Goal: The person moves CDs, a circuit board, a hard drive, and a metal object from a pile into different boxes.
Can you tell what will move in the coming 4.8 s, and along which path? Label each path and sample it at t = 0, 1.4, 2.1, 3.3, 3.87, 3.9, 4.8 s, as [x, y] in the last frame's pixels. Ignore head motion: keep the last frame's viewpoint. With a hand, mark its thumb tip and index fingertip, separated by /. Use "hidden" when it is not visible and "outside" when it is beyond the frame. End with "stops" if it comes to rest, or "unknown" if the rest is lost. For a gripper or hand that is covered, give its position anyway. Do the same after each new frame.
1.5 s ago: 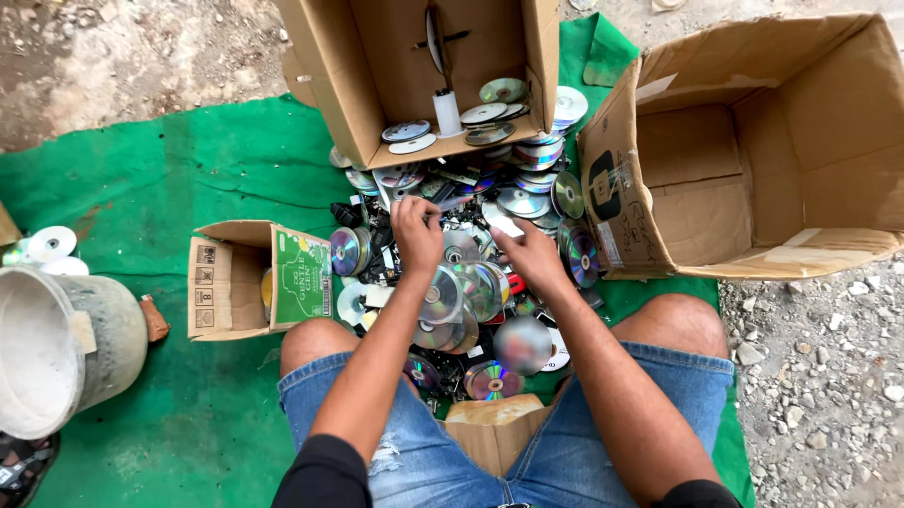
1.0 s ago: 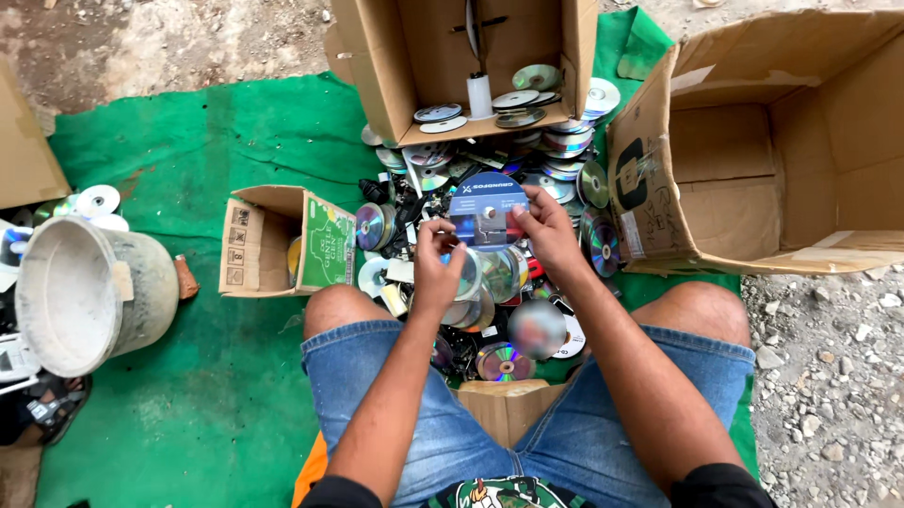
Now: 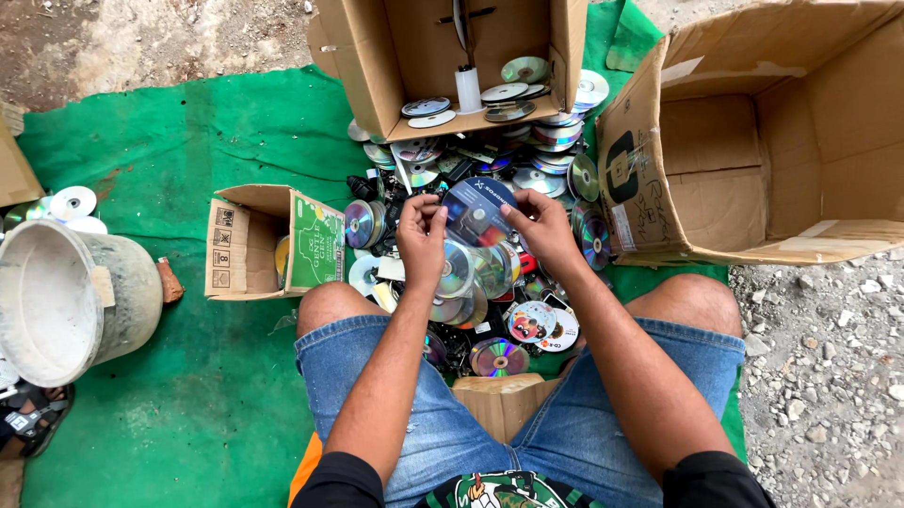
blue Grundfos card-shaped CD: [479, 212] [653, 179] hidden hidden hidden hidden hidden
white CD with red mark: hidden hidden hidden hidden [474, 188] [476, 188] [470, 211]
left hand: [442, 208]/[438, 200] [484, 297]/[479, 279] [463, 238]/[464, 239] [447, 218]/[450, 215] [461, 214]/[441, 186] [460, 214]/[447, 187] [440, 204]/[437, 206]
right hand: [500, 209]/[502, 203] [709, 183]/[685, 190] [675, 119]/[671, 113] [552, 254]/[553, 250] [509, 201]/[509, 179] [513, 204]/[514, 181] [485, 203]/[491, 200]

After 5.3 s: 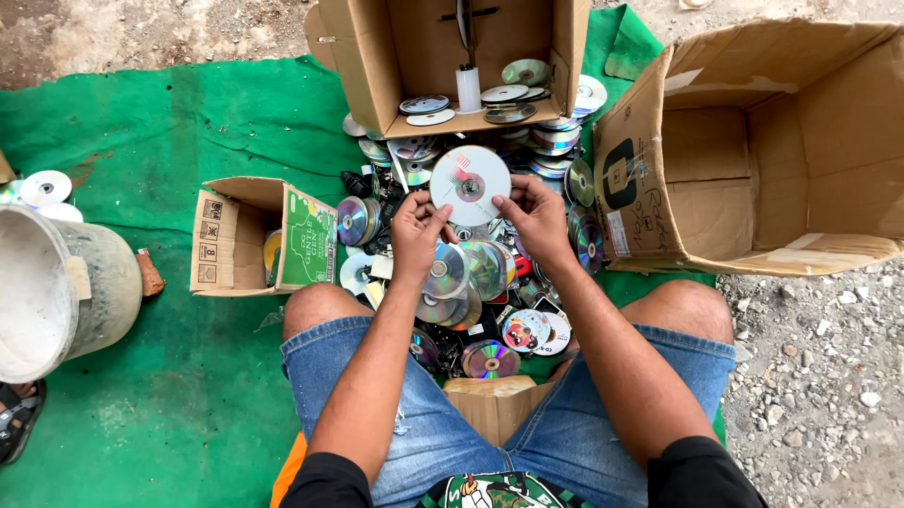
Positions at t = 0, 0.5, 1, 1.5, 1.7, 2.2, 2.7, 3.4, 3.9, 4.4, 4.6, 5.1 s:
white CD with red mark: [470, 185] [333, 160] [249, 250] [280, 252] [279, 237] hidden hidden hidden hidden hidden hidden hidden
left hand: [449, 206]/[443, 201] [314, 194]/[311, 187] [230, 262]/[229, 259] [263, 247]/[239, 242] [268, 229]/[250, 225] [496, 255]/[498, 229] [501, 267]/[493, 258] [502, 262]/[496, 255] [476, 227]/[463, 201] [458, 220]/[457, 219] [456, 216]/[457, 216] [457, 215]/[452, 206]
right hand: [492, 198]/[500, 178] [512, 190]/[509, 180] [509, 218]/[507, 211] [515, 232]/[516, 227] [545, 241]/[553, 231] [558, 248]/[574, 243] [584, 248]/[589, 245] [580, 239]/[576, 241] [524, 223]/[530, 197] [514, 215]/[516, 211] [516, 212]/[512, 211] [508, 211]/[514, 184]

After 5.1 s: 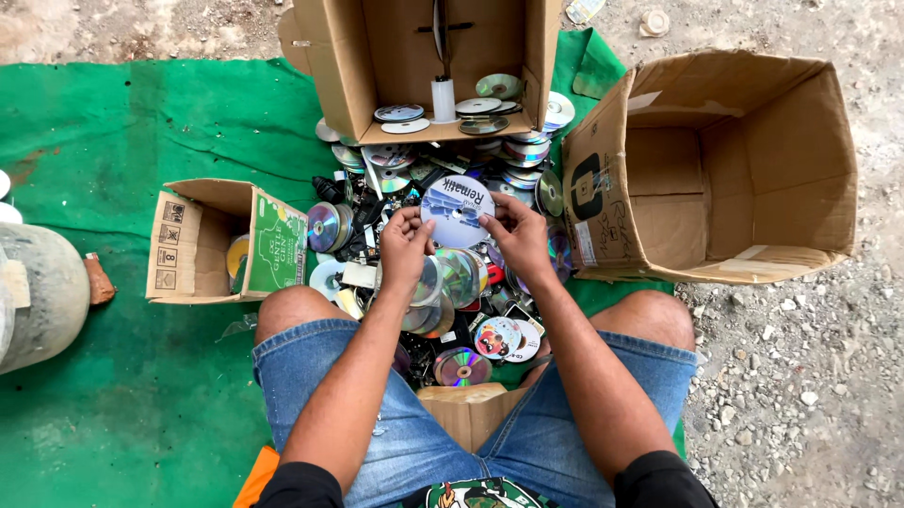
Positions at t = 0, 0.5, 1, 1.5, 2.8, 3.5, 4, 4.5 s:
blue and white Rematik CD: [456, 212] [442, 188] [481, 126] hidden hidden hidden hidden hidden
left hand: [431, 222]/[427, 213] [425, 207]/[421, 205] [477, 153]/[459, 149] [484, 256]/[478, 253] [457, 276]/[441, 274] [454, 232]/[458, 230] [449, 227]/[451, 225] [446, 226]/[442, 221]
right hand: [482, 219]/[488, 192] [498, 212]/[509, 186] [497, 213]/[506, 193] [508, 238]/[515, 222] [551, 256]/[552, 251] [510, 242]/[515, 221] [491, 225]/[494, 220] [479, 222]/[485, 214]

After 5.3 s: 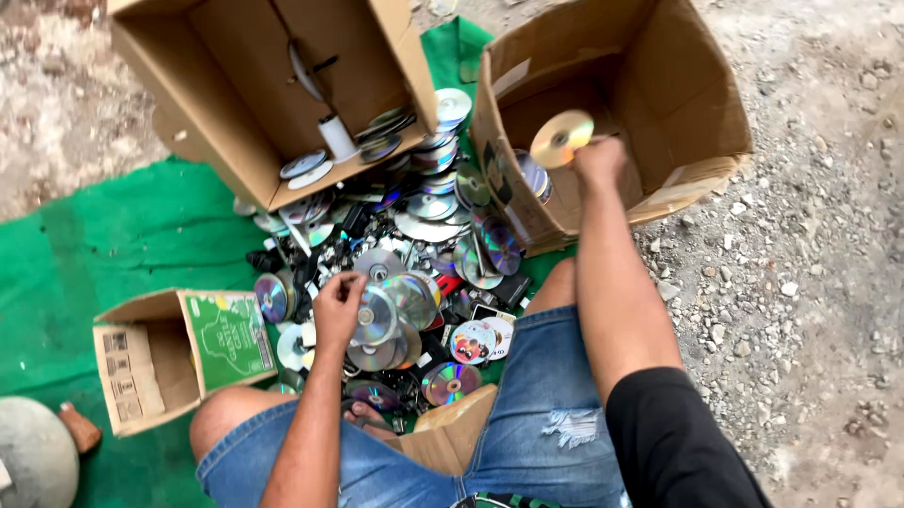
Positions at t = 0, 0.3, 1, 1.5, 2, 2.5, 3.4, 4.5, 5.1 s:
gold CD: [561, 138] [539, 176] [552, 179] [552, 179] [552, 179] hidden hidden hidden hidden
white CD with faint print: hidden hidden hidden hidden hidden [348, 266] [337, 266] [305, 211] [286, 170]
left hand: [364, 279]/[362, 278] [381, 291]/[380, 290] [383, 294]/[381, 285] [381, 286]/[377, 277] [377, 282]/[374, 273] [368, 274]/[363, 253] [343, 264]/[343, 260] [319, 232]/[316, 230] [317, 202]/[310, 210]
right hand: [580, 150]/[583, 145] [558, 171]/[563, 172] [482, 139]/[478, 129] [501, 241]/[504, 228] [498, 239]/[505, 227] [416, 265]/[402, 218] [394, 244]/[384, 245] [403, 251]/[395, 227] [406, 263]/[400, 244]

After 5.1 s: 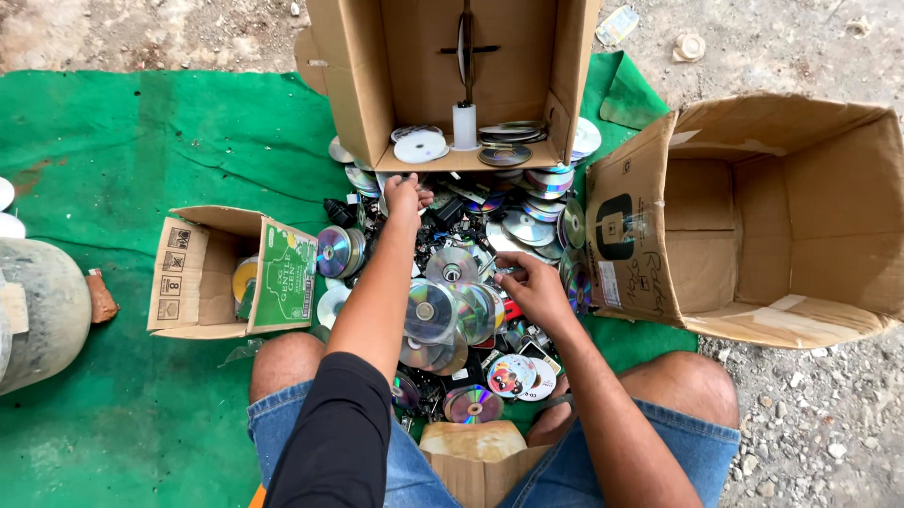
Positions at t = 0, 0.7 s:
left hand: [412, 173]/[399, 177] [459, 282]/[479, 277]
right hand: [499, 279]/[498, 257] [566, 292]/[578, 283]

